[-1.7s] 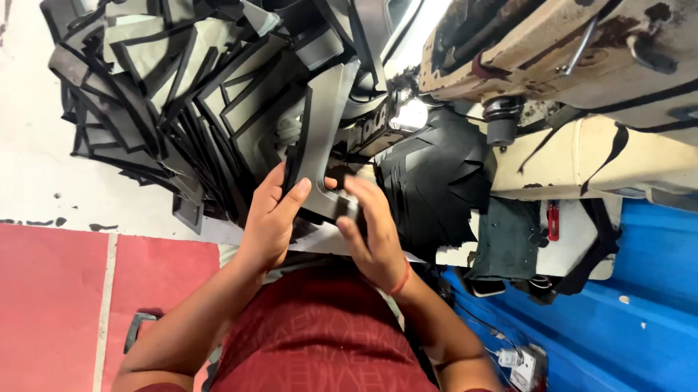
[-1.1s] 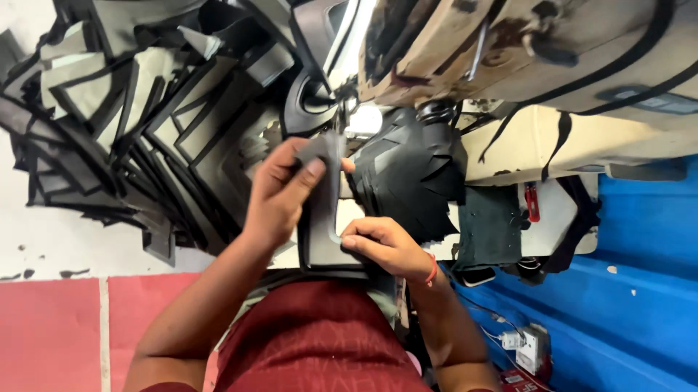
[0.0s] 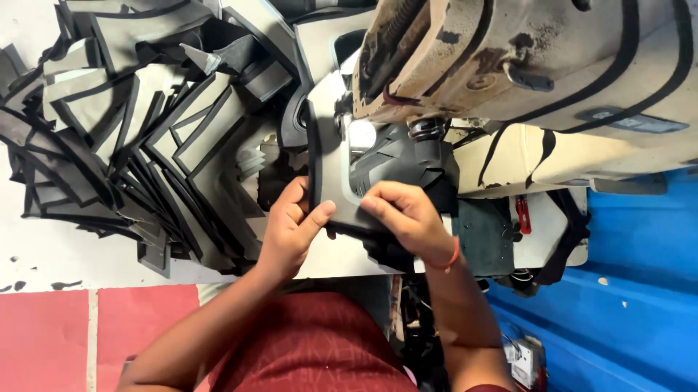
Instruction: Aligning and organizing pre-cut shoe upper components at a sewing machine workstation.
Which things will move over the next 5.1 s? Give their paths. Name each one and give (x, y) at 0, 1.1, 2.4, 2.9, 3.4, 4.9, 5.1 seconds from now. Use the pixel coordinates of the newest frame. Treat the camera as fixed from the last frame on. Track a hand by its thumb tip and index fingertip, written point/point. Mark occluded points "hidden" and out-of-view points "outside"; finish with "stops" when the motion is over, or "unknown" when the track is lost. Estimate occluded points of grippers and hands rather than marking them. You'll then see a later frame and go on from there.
grey L-shaped shoe panel with black backing: (330, 169) (332, 96) (314, 70) stops
grey L-shaped shoe panel: hidden hidden (209, 191) (203, 183) (294, 137) (267, 184) (272, 209)
black shoe lining piece: hidden hidden (330, 303) (335, 317) (256, 214) (248, 203) (253, 176)
left hand: (329, 206)/(329, 191) (306, 149)/(304, 156) (337, 318)/(341, 299) (330, 338)/(319, 317) (245, 218)/(251, 203) (253, 201)/(270, 184) (250, 200)/(274, 186)
right hand: (369, 201)/(369, 213) (346, 159)/(332, 169) (248, 220)/(258, 192) (234, 249)/(225, 206) (336, 199)/(330, 182) (311, 253)/(298, 227) (313, 245)/(310, 217)

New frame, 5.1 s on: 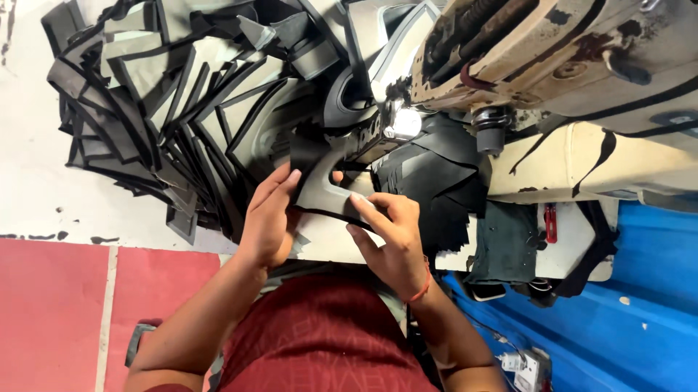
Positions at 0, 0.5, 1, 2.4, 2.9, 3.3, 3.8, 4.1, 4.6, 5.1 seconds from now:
grey L-shaped shoe panel: (318, 187) (316, 195) (313, 195) (376, 166) (388, 118) (383, 123) (383, 74) (375, 45) stops
black shoe lining piece: (303, 152) (295, 170) (295, 226) (356, 159) (365, 126) (365, 126) hidden hidden hidden hidden
black shoe lining piece: hidden hidden hidden hidden hidden hidden hidden hidden (422, 196) (369, 314)
left hand: (297, 176)/(320, 165) (306, 191)/(319, 171) (305, 168)/(315, 145) (375, 173)/(380, 151) (378, 153)/(375, 139) (358, 170)/(355, 171) (360, 118)/(360, 125) (358, 127)/(363, 108) (373, 230)/(378, 212) (368, 330)/(372, 310)
right hand: (351, 229)/(355, 199) (347, 230)/(349, 200) (342, 229)/(343, 232) (401, 211)/(394, 219) (411, 157)/(410, 164) (396, 147)/(387, 158) (396, 146)/(381, 155) (353, 199)/(347, 205) (421, 192)/(423, 186) (276, 204)/(279, 167)

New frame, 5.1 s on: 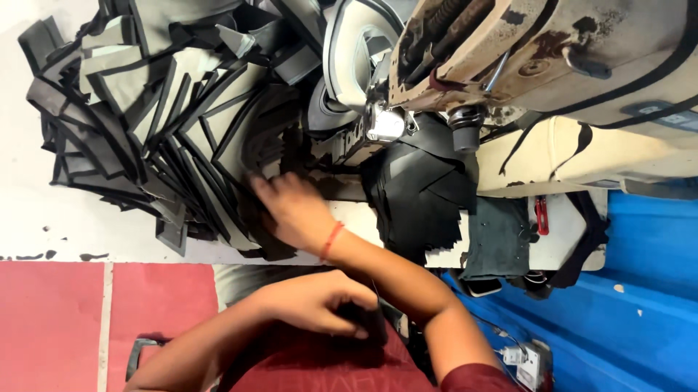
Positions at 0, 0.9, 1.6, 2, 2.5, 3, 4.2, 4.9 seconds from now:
grey L-shaped shoe panel: (238, 158) (295, 158) (314, 199) (356, 207) (359, 187) (365, 138) (372, 60) (344, 54)
black shoe lining piece: (360, 318) (282, 186) (294, 216) (327, 229) (330, 215) (337, 139) hidden hidden
left hand: (359, 335)/(362, 314) (272, 179)/(301, 172) (297, 154)/(310, 150) (360, 161)/(357, 142) (357, 149)/(357, 134) (357, 179)/(352, 166) (342, 109)/(341, 113) (347, 234)/(349, 209)
right hand: (261, 215)/(261, 178) (331, 230)/(328, 203) (339, 248)/(337, 250) (362, 252)/(360, 260) (370, 230)/(370, 243) (389, 173)/(391, 184) (378, 150)/(361, 156) (389, 200)/(389, 198)

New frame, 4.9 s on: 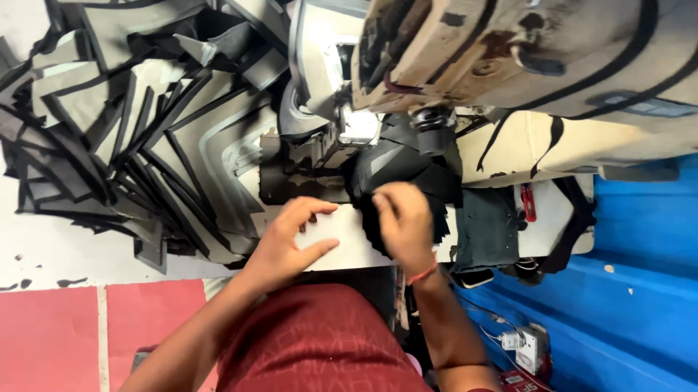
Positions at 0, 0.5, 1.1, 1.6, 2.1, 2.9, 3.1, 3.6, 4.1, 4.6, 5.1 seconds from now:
grey L-shaped shoe panel: (191, 152) (191, 152) (191, 152) (206, 135) (321, 144) (269, 174) (271, 174) (273, 214) (336, 215) (333, 195) (338, 136)
black shoe lining piece: (387, 201) (345, 313) (289, 263) (253, 238) (240, 196) (254, 204) (258, 198) (262, 243) (317, 238) (312, 202) (320, 137)
left hand: (333, 236)/(334, 210) (333, 330)/(328, 308) (287, 279)/(304, 261) (251, 251)/(261, 227) (237, 201)/(246, 183) (266, 214)/(279, 188) (271, 216)/(287, 193) (258, 187)/(268, 165) (337, 164)/(337, 142) (326, 162)/(332, 138) (339, 177)/(337, 167)
right hand: (375, 199)/(375, 196) (203, 209)/(209, 162) (232, 209)/(220, 166) (233, 199)/(234, 160) (338, 198)/(328, 176) (318, 243)/(309, 223) (315, 240)/(310, 224) (315, 242)/(319, 245) (354, 255)/(352, 263) (360, 231)/(356, 242) (379, 169)/(381, 179)

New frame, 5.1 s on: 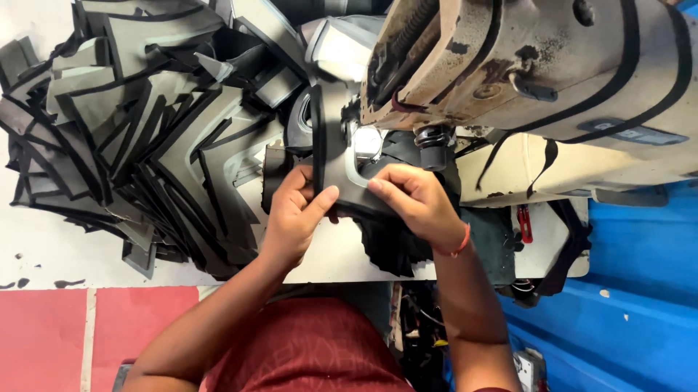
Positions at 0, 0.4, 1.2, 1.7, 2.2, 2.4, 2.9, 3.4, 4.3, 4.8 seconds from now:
grey L-shaped shoe panel: (335, 152) (336, 132) (346, 82) (326, 40) stops
grey L-shaped shoe panel: (216, 169) (216, 169) (216, 169) (216, 169) (216, 169) (216, 169) (216, 169) (236, 174) (272, 182) (258, 181)
black shoe lining piece: hidden hidden hidden (383, 201) (334, 290) (338, 330) (265, 242) (224, 214) (258, 198) (250, 200)
left hand: (335, 192)/(334, 182) (330, 177)/(321, 180) (318, 122)/(317, 129) (332, 235)/(337, 223) (320, 288)/(332, 276) (333, 352)/(346, 339) (255, 237)/(258, 219) (205, 206)/(202, 198) (252, 200)/(278, 191) (265, 211)/(277, 198)
right hand: (374, 186)/(376, 195) (349, 167)/(346, 174) (352, 164)/(338, 172) (385, 187)/(394, 185) (275, 199)/(279, 192) (222, 219)/(217, 168) (233, 202)/(226, 170) (226, 214)/(225, 185) (316, 241)/(291, 221) (294, 246)/(304, 205)

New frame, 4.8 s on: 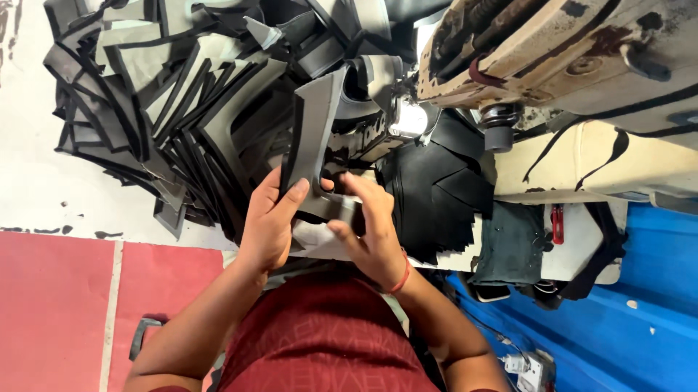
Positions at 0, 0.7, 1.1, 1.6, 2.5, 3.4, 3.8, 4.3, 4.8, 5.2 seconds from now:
grey L-shaped shoe panel: (310, 147) (373, 209) (380, 200) (378, 205) (377, 175) (388, 132) (386, 93) (383, 54) stops
black shoe lining piece: (289, 169) (343, 226) (347, 219) (341, 224) (355, 150) (369, 123) (367, 102) hidden hidden hidden
left hand: (302, 183)/(315, 170) (371, 162)/(378, 149) (387, 148)/(384, 126) (391, 158)/(399, 147) (376, 151)/(380, 131) (375, 159)/(365, 161) (362, 139)/(360, 144) (370, 108)/(376, 103) (365, 203)/(373, 196) (355, 232)/(360, 202)
right hand: (329, 221)/(346, 180) (378, 242)/(376, 251) (380, 237)/(378, 248) (372, 238)/(370, 250) (388, 219)/(384, 235) (403, 145)/(395, 148) (400, 142)/(388, 151) (352, 194)/(347, 194) (424, 182)/(425, 181) (431, 188)/(434, 187)

